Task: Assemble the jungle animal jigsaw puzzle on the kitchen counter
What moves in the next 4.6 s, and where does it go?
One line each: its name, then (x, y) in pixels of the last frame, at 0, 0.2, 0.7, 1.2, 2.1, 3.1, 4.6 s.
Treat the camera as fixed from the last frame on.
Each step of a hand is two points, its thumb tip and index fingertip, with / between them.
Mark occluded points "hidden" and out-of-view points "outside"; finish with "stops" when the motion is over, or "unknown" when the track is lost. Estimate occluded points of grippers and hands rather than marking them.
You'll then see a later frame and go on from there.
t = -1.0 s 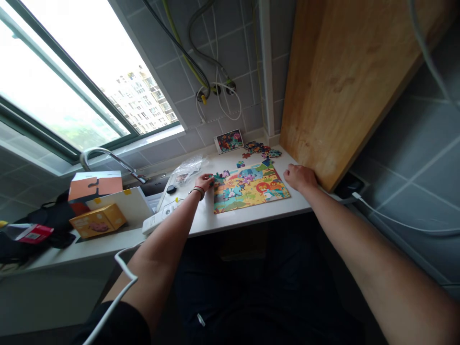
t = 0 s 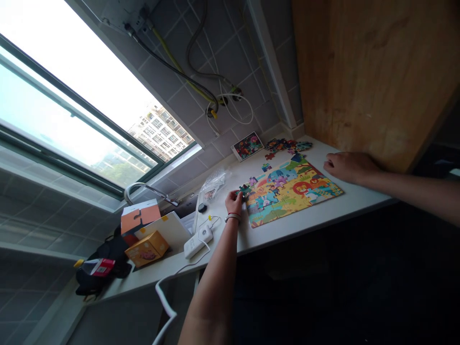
teal puzzle piece: (245, 191) (247, 191) (243, 183) (255, 175) (253, 178) (249, 181) (257, 184)
left hand: (242, 191)/(239, 192) (242, 190)/(239, 192) (242, 184)/(239, 187) (254, 178)/(251, 181) (250, 176)/(252, 176) (244, 174)/(248, 177) (253, 177)/(255, 178)
right hand: (325, 163)/(331, 166) (325, 164)/(331, 167) (297, 157)/(303, 163) (262, 176)/(260, 179) (265, 174)/(264, 180) (269, 177)/(262, 180) (266, 180)/(268, 175)

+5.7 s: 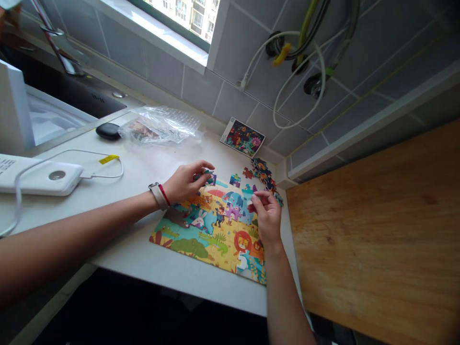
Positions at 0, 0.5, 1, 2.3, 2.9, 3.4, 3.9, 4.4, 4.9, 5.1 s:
turquoise patterned puzzle piece: (251, 199) (279, 194) (284, 198) (286, 197) (287, 196) hidden hidden hidden hidden hidden
left hand: (213, 177)/(215, 172) (203, 167)/(210, 162) (204, 170)/(210, 169) (207, 171)/(211, 170) (207, 173)/(211, 173) (208, 173)/(212, 174) (205, 170)/(210, 171) stops
right hand: (253, 195)/(256, 194) (276, 194)/(283, 189) (279, 197)/(290, 192) (284, 193)/(282, 190) (286, 195)/(286, 189) (276, 199)/(273, 194) (273, 195)/(272, 191) (251, 166)/(258, 160) (260, 166)/(264, 161) (267, 162)/(273, 159)

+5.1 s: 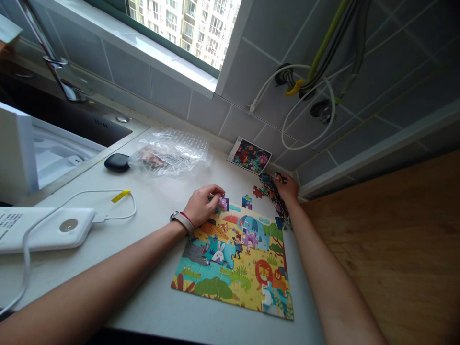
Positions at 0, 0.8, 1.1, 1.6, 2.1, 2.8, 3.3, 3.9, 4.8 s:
dark blue corner puzzle piece: (279, 222) (279, 222) (279, 222) (279, 222) (279, 222) (279, 222) (279, 222) (279, 222) (269, 213)
left hand: (219, 194)/(224, 196) (219, 194)/(225, 195) (220, 194)/(225, 195) (221, 193)/(224, 195) (223, 194)/(223, 194) (224, 196)/(223, 195) (223, 196)/(223, 195) (223, 197)/(222, 195) (225, 202)/(227, 202)
right hand: (274, 179)/(279, 175) (270, 183)/(273, 178) (271, 199)/(274, 189) (269, 207)/(274, 197) (274, 206)/(277, 198) (294, 203)/(283, 205) (282, 204)/(283, 199) (289, 205)/(284, 195) (263, 209)/(262, 196)

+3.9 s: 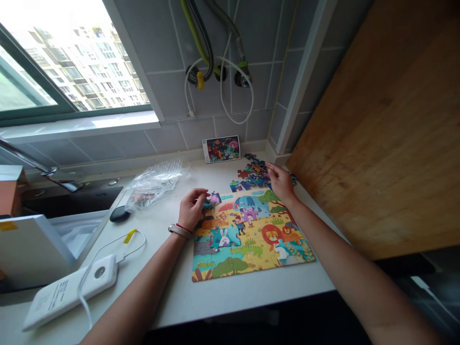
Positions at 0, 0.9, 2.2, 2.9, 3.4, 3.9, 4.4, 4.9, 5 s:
dark blue corner puzzle piece: (246, 185) (247, 184) (239, 188) (231, 202) (232, 201) (232, 202) (230, 206) stops
left hand: (205, 193)/(208, 193) (208, 196)/(212, 196) (214, 199)/(216, 197) (227, 211)/(226, 206) (226, 211)/(226, 207) (226, 212)/(226, 208) (226, 213)/(226, 209) (224, 214)/(220, 212) (223, 212)/(220, 211)
right hand: (268, 168)/(263, 162) (252, 183)/(246, 174) (242, 191)/(243, 185) (235, 204)/(236, 198) (235, 204)/(237, 198) (235, 205)/(237, 199) (245, 183)/(245, 184) (256, 172)/(256, 174) (264, 166)/(264, 168)

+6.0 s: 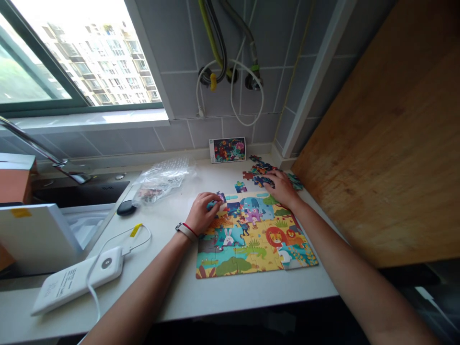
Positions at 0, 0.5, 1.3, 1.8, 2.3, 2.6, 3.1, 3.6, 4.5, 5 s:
red-brown puzzle piece: (247, 175) (246, 173) (252, 196) (256, 242) stops
left hand: (221, 202)/(222, 203) (217, 199)/(220, 201) (217, 197)/(220, 199) (221, 202)/(223, 203) (222, 203)/(222, 203) (218, 200)/(220, 202) (214, 198)/(214, 199) (214, 198)/(213, 199) (215, 195)/(213, 199) (230, 189)/(231, 188)
right hand: (265, 182)/(262, 176) (248, 181)/(244, 173) (245, 194)/(247, 191) (253, 202)/(251, 198) (266, 185)/(270, 179) (273, 185)/(273, 180) (284, 175)/(280, 174) (289, 170)/(285, 170) (296, 171)/(291, 163) (295, 174)/(287, 170)

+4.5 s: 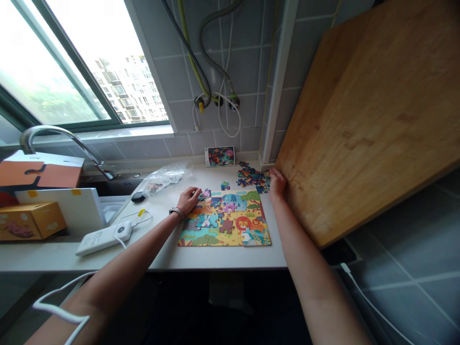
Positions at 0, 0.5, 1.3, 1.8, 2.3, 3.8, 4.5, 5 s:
dark multicolored puzzle piece: hidden hidden hidden (241, 180) (239, 180) (220, 200) (226, 201) (227, 201)
left hand: (201, 189)/(201, 194) (213, 185)/(215, 185) (243, 178)/(244, 177) (244, 173)/(245, 172) (240, 171)/(239, 174) (207, 196)/(216, 192) (211, 194)/(216, 193) (217, 204)/(219, 199)
right hand: (270, 174)/(268, 167) (268, 176)/(263, 173) (268, 177)/(262, 174) (251, 173)/(251, 169) (239, 181)/(241, 177) (220, 193)/(225, 195) (225, 197)/(232, 198) (226, 194)/(230, 195)

